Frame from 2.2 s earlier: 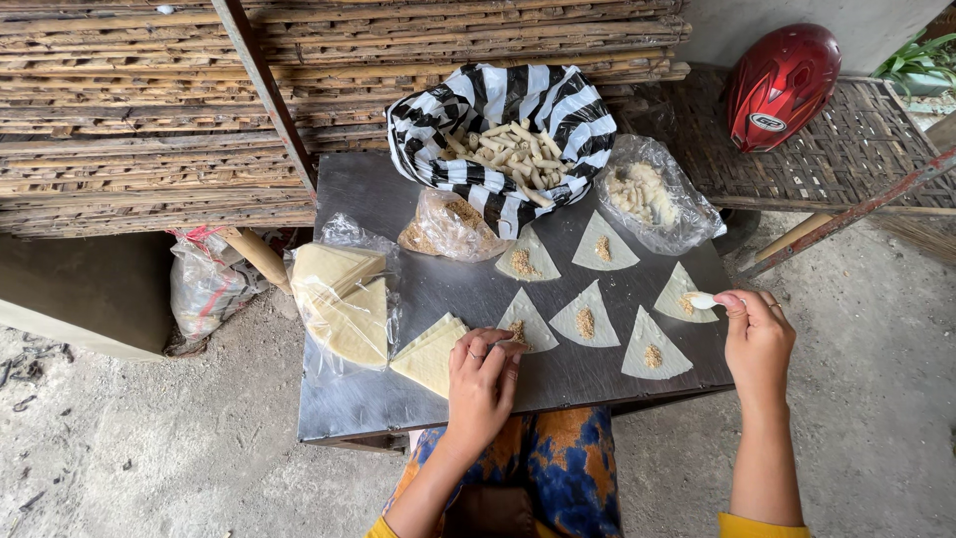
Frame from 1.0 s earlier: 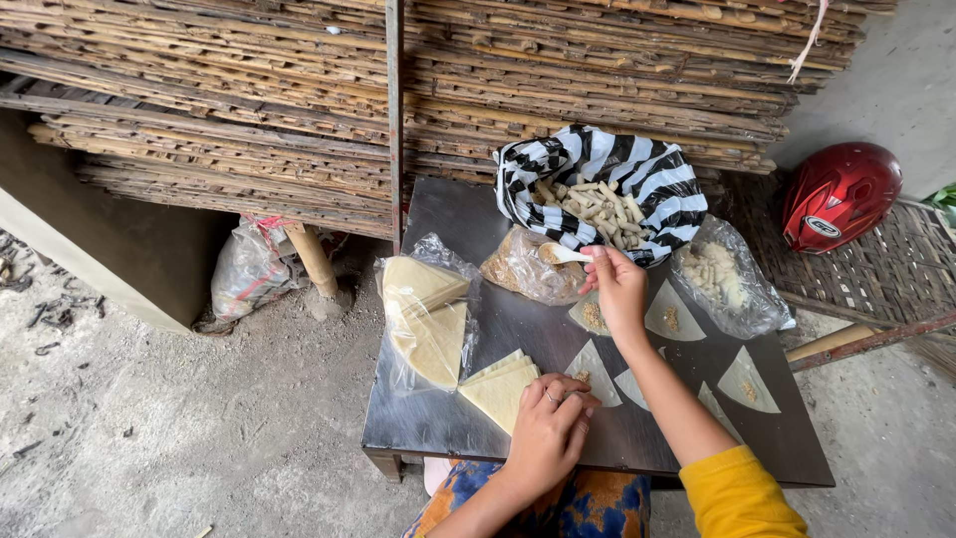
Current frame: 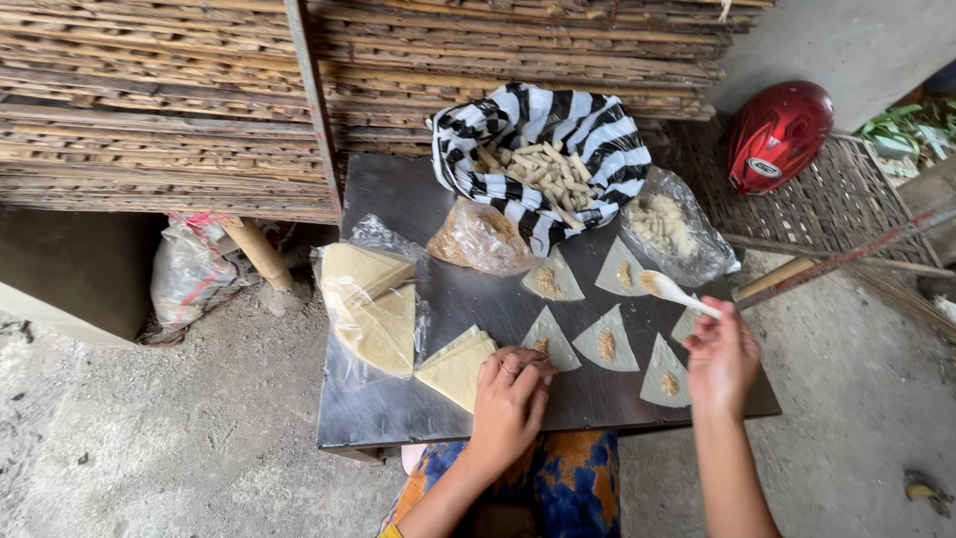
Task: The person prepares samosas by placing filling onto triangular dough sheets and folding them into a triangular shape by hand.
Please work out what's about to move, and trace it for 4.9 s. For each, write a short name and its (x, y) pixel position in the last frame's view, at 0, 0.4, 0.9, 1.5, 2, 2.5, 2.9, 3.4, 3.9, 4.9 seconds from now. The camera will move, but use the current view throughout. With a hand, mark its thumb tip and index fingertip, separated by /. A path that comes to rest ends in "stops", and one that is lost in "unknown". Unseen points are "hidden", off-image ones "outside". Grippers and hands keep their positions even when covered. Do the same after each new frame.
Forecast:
white plastic spoon: (675, 293) (730, 332) (723, 333) (620, 208) (510, 239) stops
left hand: (546, 382)/(550, 370) (545, 380)/(551, 370) (541, 381)/(549, 370) (543, 380)/(549, 372) (540, 378)/(545, 361) (519, 348)/(506, 344) (529, 351)/(517, 350) (532, 370)/(530, 354) (529, 370)/(532, 364) (533, 343)/(527, 337)
right hand: (730, 307)/(712, 305) (777, 351)/(758, 345) (752, 360)/(745, 353) (670, 229)/(651, 223) (541, 270)/(536, 237) (571, 367)/(581, 362) (571, 367)/(578, 364) (562, 361)/(572, 345) (564, 355)/(568, 344) (543, 347)/(556, 330)

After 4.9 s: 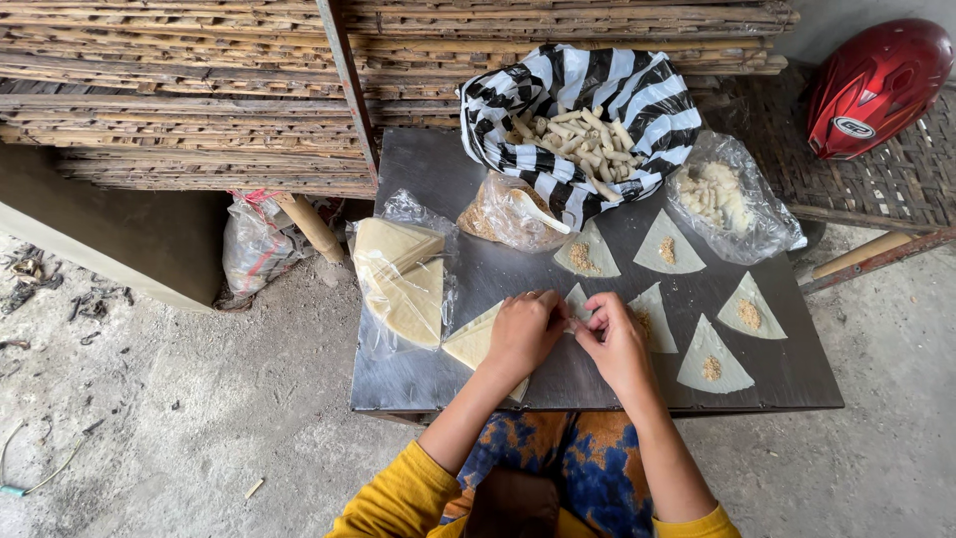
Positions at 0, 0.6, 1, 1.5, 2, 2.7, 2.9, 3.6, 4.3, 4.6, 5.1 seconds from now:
left hand: (563, 320)/(557, 313) (562, 316)/(561, 314) (573, 318)/(559, 312) (566, 312)/(557, 308) (564, 307)/(559, 303) (552, 287)/(546, 272) (549, 286)/(545, 271) (581, 316)/(574, 307) (629, 327)/(623, 316) (630, 328)/(626, 308) (621, 322)/(617, 301)
right hand: (574, 324)/(589, 307) (577, 332)/(585, 321) (583, 320)/(585, 313) (582, 312)/(586, 307) (580, 308)/(579, 300) (610, 324)/(586, 289) (608, 310)/(586, 269) (658, 236)/(659, 232) (671, 337)/(684, 327) (666, 324)/(677, 313) (666, 331)/(668, 285)

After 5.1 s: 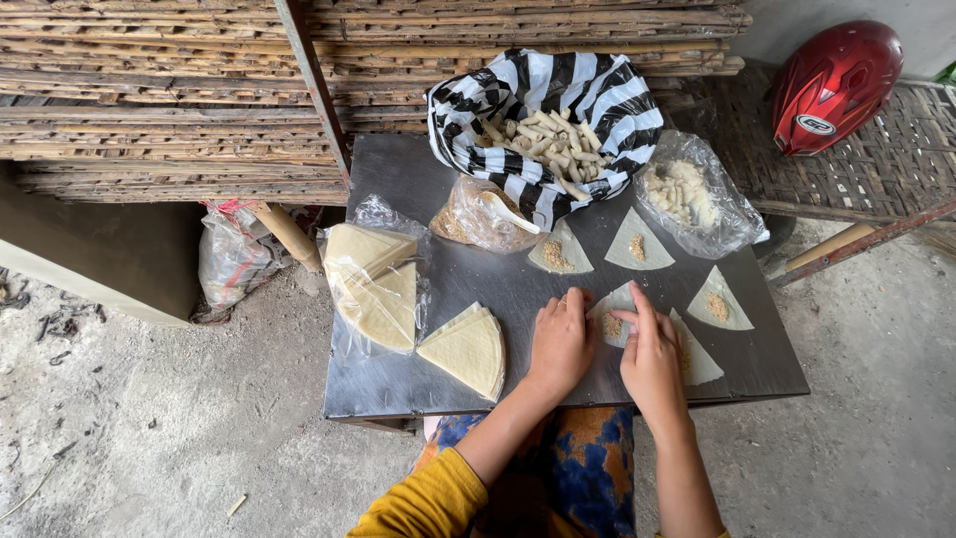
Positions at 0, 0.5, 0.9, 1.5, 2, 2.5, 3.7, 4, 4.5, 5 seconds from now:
left hand: (591, 320)/(586, 300) (588, 324)/(585, 300) (588, 322)/(585, 298) (590, 336)/(593, 299) (590, 332)/(594, 306) (598, 326)/(601, 314) (592, 325)/(594, 319) (603, 322)/(595, 310) (603, 309)/(589, 293) (607, 316)/(588, 300)
right hand: (635, 327)/(634, 282) (642, 328)/(646, 279) (643, 334)/(648, 286) (632, 341)/(668, 299) (610, 335)/(659, 289) (615, 324)/(627, 279) (610, 324)/(625, 289) (628, 292)/(633, 272) unknown

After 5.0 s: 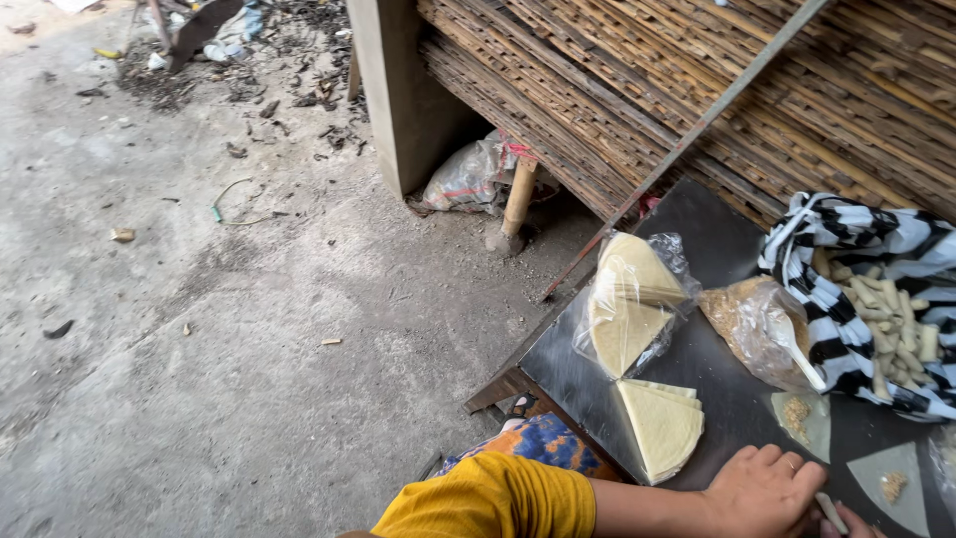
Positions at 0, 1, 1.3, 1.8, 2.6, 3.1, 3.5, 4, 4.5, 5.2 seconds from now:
triangular dough sheet with filling: (802, 420) (802, 420) (802, 420) (799, 427) (801, 430) (796, 429) (800, 428) (805, 437) (813, 437) (805, 425)
left hand: (811, 518)/(799, 485) (811, 523)/(805, 494) (788, 481)/(779, 443) (775, 420)/(764, 396) (779, 427)/(784, 395) (774, 426)/(778, 394) (774, 428)/(781, 397) (778, 435)/(795, 406) (778, 441)/(810, 415) (779, 424)/(803, 409)

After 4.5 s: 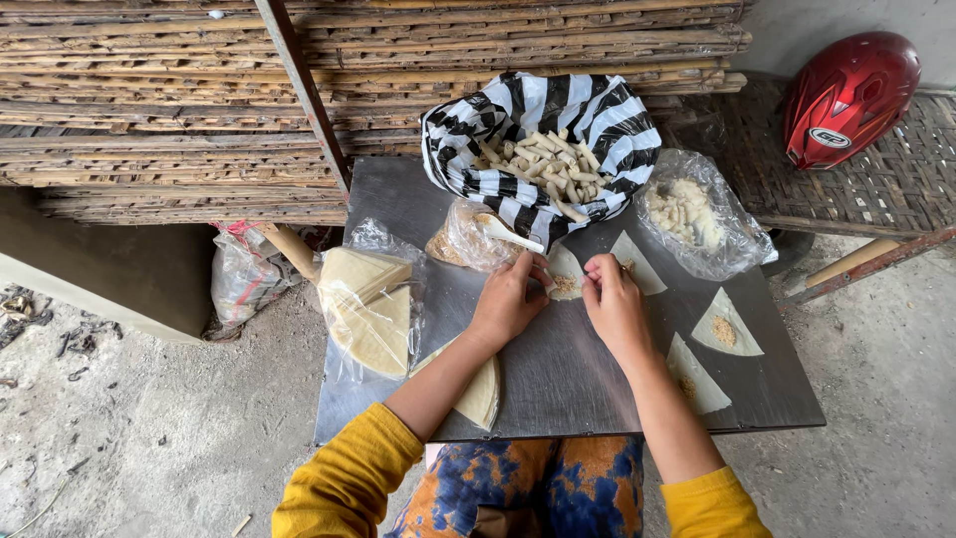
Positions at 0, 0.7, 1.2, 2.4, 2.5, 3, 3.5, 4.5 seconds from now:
triangular dough sheet with filling: (563, 276) (554, 272) (555, 277) (553, 284) (554, 287) (553, 287) (551, 294) (566, 270)
left hand: (543, 299)/(543, 266) (537, 286)/(540, 264) (546, 295)/(537, 286) (546, 296)/(538, 287) (546, 294)/(535, 287) (541, 295)/(540, 292) (540, 297)/(534, 283) (529, 269)/(526, 250)
right hand: (584, 277)/(592, 268) (554, 295)/(558, 275) (556, 289)/(555, 280) (560, 292)/(562, 288) (560, 292)/(564, 288) (554, 298)/(558, 290) (563, 303)/(557, 295) (571, 277)/(568, 262)

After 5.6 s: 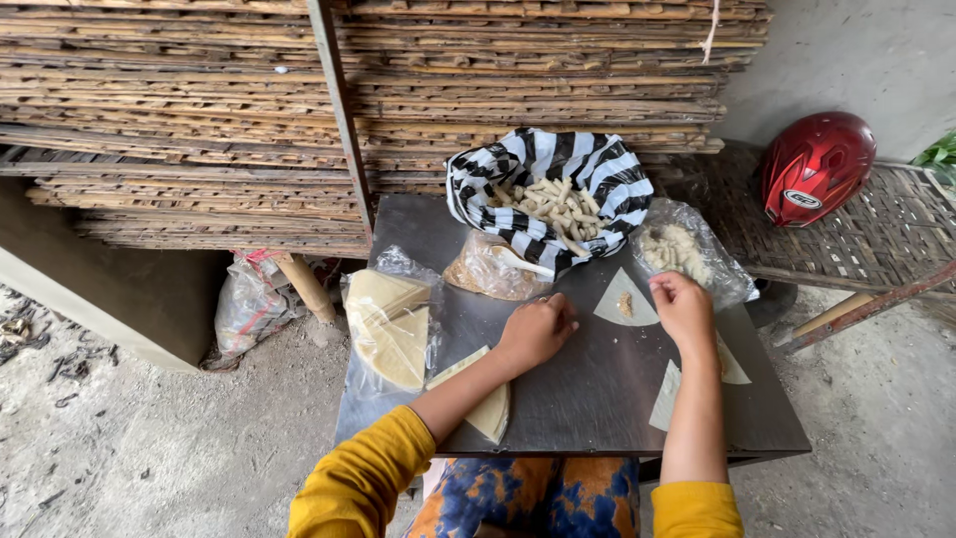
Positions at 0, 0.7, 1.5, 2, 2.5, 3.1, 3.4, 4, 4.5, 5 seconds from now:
left hand: (575, 325)/(568, 314) (606, 315)/(595, 298) (606, 313)/(601, 300) (608, 321)/(609, 298) (611, 325)/(616, 307) (605, 317)/(616, 307) (609, 313)/(615, 310) (613, 317)/(606, 310) (608, 320)/(610, 312) (604, 310)/(602, 308)
right hand: (656, 282)/(653, 276) (649, 304)/(631, 296) (672, 322)/(649, 308) (652, 315)/(663, 308) (651, 307)/(661, 296) (623, 327)/(629, 299) (621, 331)/(628, 299) (627, 312)/(631, 297) (622, 319)/(623, 312) (623, 319)/(624, 312)

